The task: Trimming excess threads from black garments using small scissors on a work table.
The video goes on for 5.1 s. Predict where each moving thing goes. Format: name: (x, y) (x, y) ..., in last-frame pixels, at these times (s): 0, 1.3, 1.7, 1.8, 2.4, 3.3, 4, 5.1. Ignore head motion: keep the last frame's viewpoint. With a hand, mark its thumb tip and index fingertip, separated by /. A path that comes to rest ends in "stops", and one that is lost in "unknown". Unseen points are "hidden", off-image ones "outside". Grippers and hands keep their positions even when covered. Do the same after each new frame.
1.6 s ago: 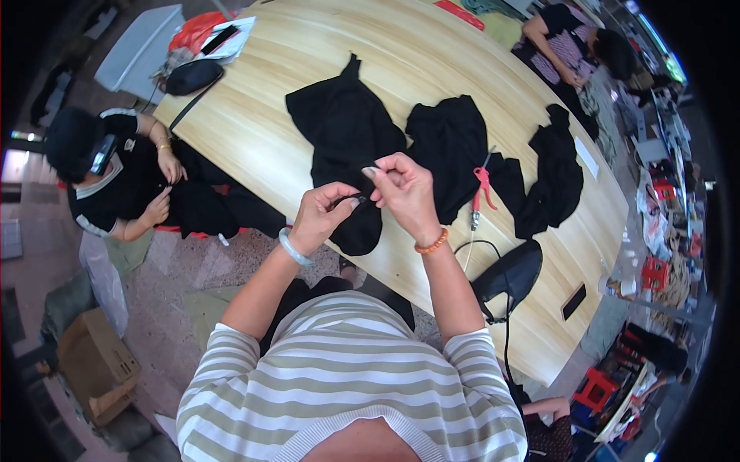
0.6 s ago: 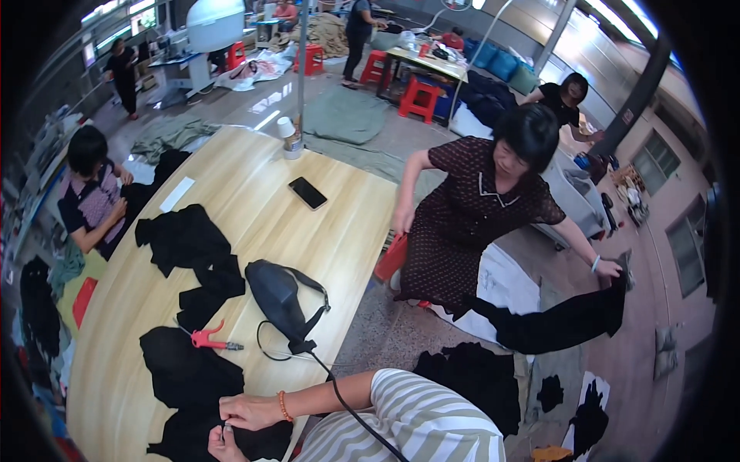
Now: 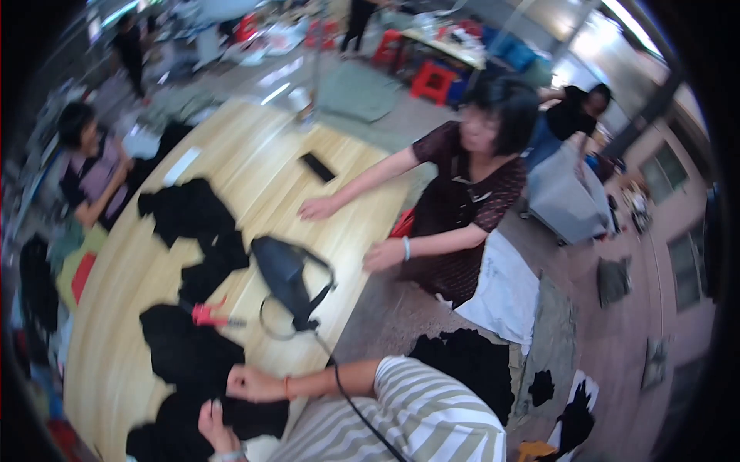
black knit garment: (185, 425) (201, 435) (198, 440) (196, 438) (206, 440) (207, 436) (206, 435) (207, 420)
left hand: (217, 403)/(215, 398) (262, 431)/(258, 428) (262, 437)/(255, 435) (262, 436)/(256, 435) (257, 436)/(252, 434) (246, 434)/(243, 432) stops
right hand: (231, 394)/(234, 390) (235, 418)/(233, 418) (249, 427)/(244, 428) (250, 427)/(245, 428) (250, 423)/(248, 425) (233, 421)/(234, 419) (247, 429)/(240, 429) (252, 425)/(249, 422)

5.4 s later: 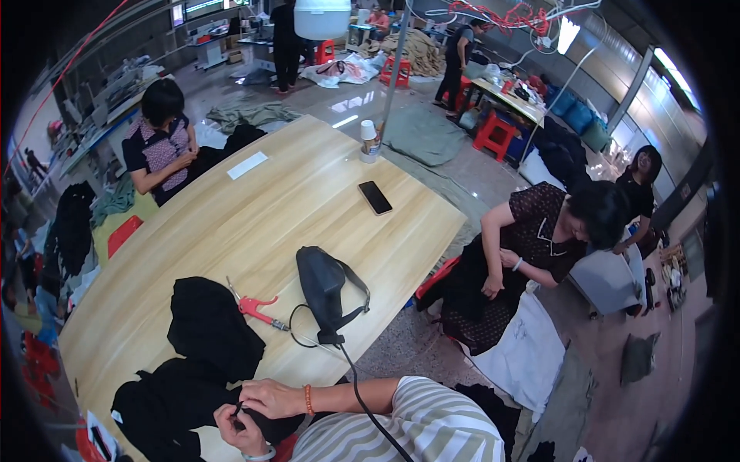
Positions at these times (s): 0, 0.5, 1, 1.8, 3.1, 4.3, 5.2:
black knit garment: (202, 393) (209, 396) (207, 390) (205, 401) (207, 411) (189, 419) (186, 412)
left hand: (241, 413)/(236, 410) (243, 404)/(236, 398) (244, 410)/(238, 403) (252, 429)/(246, 427) (270, 406)/(263, 405) (247, 418)/(248, 421) (250, 431)/(245, 427)
right hand: (247, 403)/(248, 400) (254, 402)/(257, 395) (260, 404)/(263, 398) (250, 425)/(241, 422) (230, 396)/(234, 393) (242, 413)/(237, 412) (252, 423)/(244, 422)

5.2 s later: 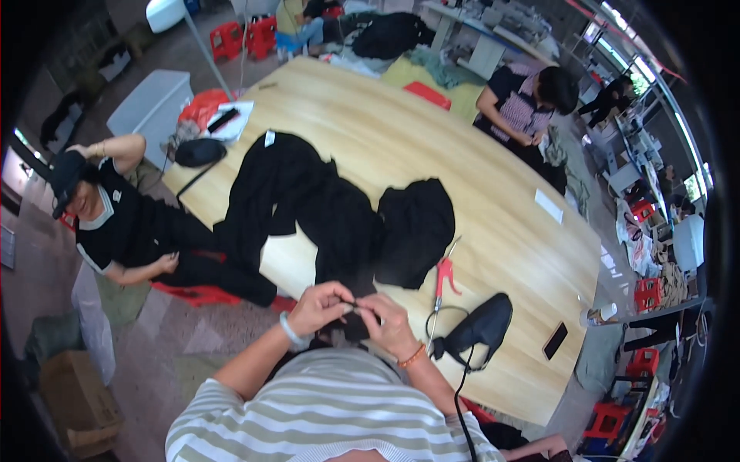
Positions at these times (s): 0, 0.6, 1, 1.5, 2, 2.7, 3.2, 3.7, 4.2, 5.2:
black knit garment: (343, 237) (371, 250) (372, 248) (369, 259) (360, 242) (359, 240) (357, 252) (353, 252) (350, 231) (336, 236)
left hand: (345, 307)/(349, 301) (349, 300)/(352, 297) (357, 291)/(362, 281) (354, 283)/(355, 280) (340, 294)/(342, 294) (361, 311)/(360, 296) (382, 306)/(378, 297) (365, 296)/(370, 287) (371, 277)/(372, 263) (367, 292)/(365, 289)
right hand: (362, 311)/(361, 304) (364, 307)/(365, 305) (369, 302)/(377, 304) (391, 302)/(399, 304) (349, 304)/(350, 299) (365, 280)/(366, 280) (401, 271)/(398, 264) (417, 264)/(416, 258) (389, 270)/(389, 266) (379, 296)/(380, 290)

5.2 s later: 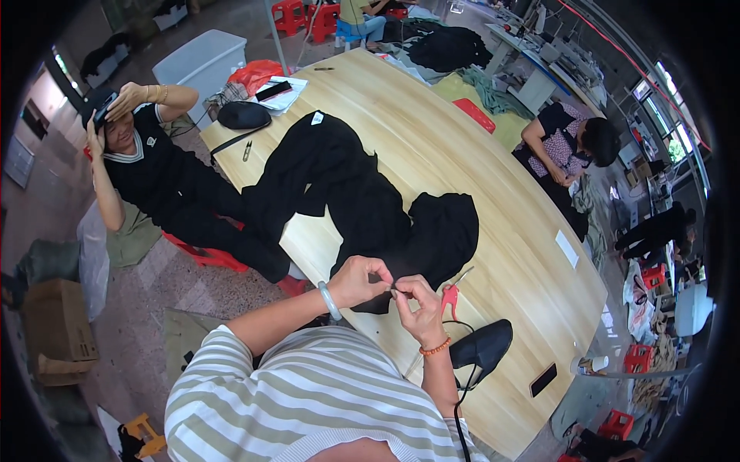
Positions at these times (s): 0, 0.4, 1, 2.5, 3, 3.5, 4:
black knit garment: (370, 225) (378, 228) (360, 228) (369, 313) (336, 283) (367, 220) (371, 224)
black knit garment: (443, 234) (443, 234) (443, 234) (443, 234) (438, 238) (445, 260) (438, 267)
left hand: (387, 286)/(385, 283) (384, 294)/(398, 282) (393, 292)/(393, 288) (361, 338)/(365, 296) (314, 270)/(313, 258) (372, 240)/(346, 219) (427, 281)/(434, 276)
right hand: (398, 292)/(400, 287) (397, 299)/(394, 292) (405, 296)/(400, 289) (363, 313)/(360, 290) (418, 266)/(432, 255) (477, 294)/(475, 273) (433, 300)/(431, 289)

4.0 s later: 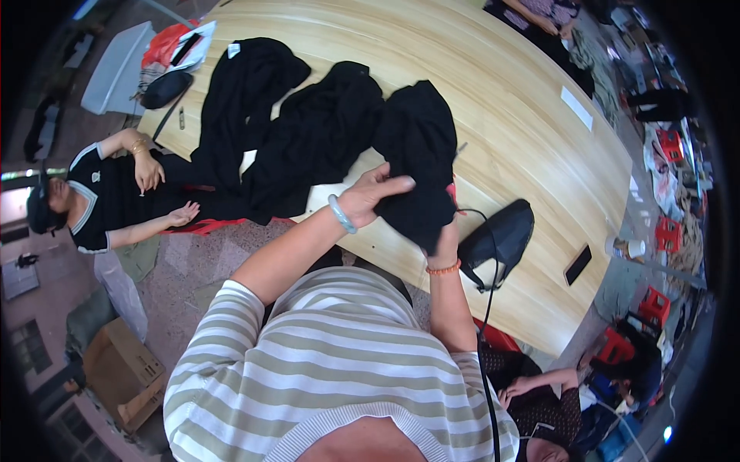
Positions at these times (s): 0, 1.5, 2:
black knit garment: (312, 136) (264, 313) hidden
black knit garment: (416, 159) (272, 270) hidden
left hand: (404, 182)/(414, 172) (245, 303)/(228, 283) (263, 369)/(255, 354)
right hand: (419, 203)/(414, 189) (387, 231)/(386, 221) (388, 228)/(387, 218)

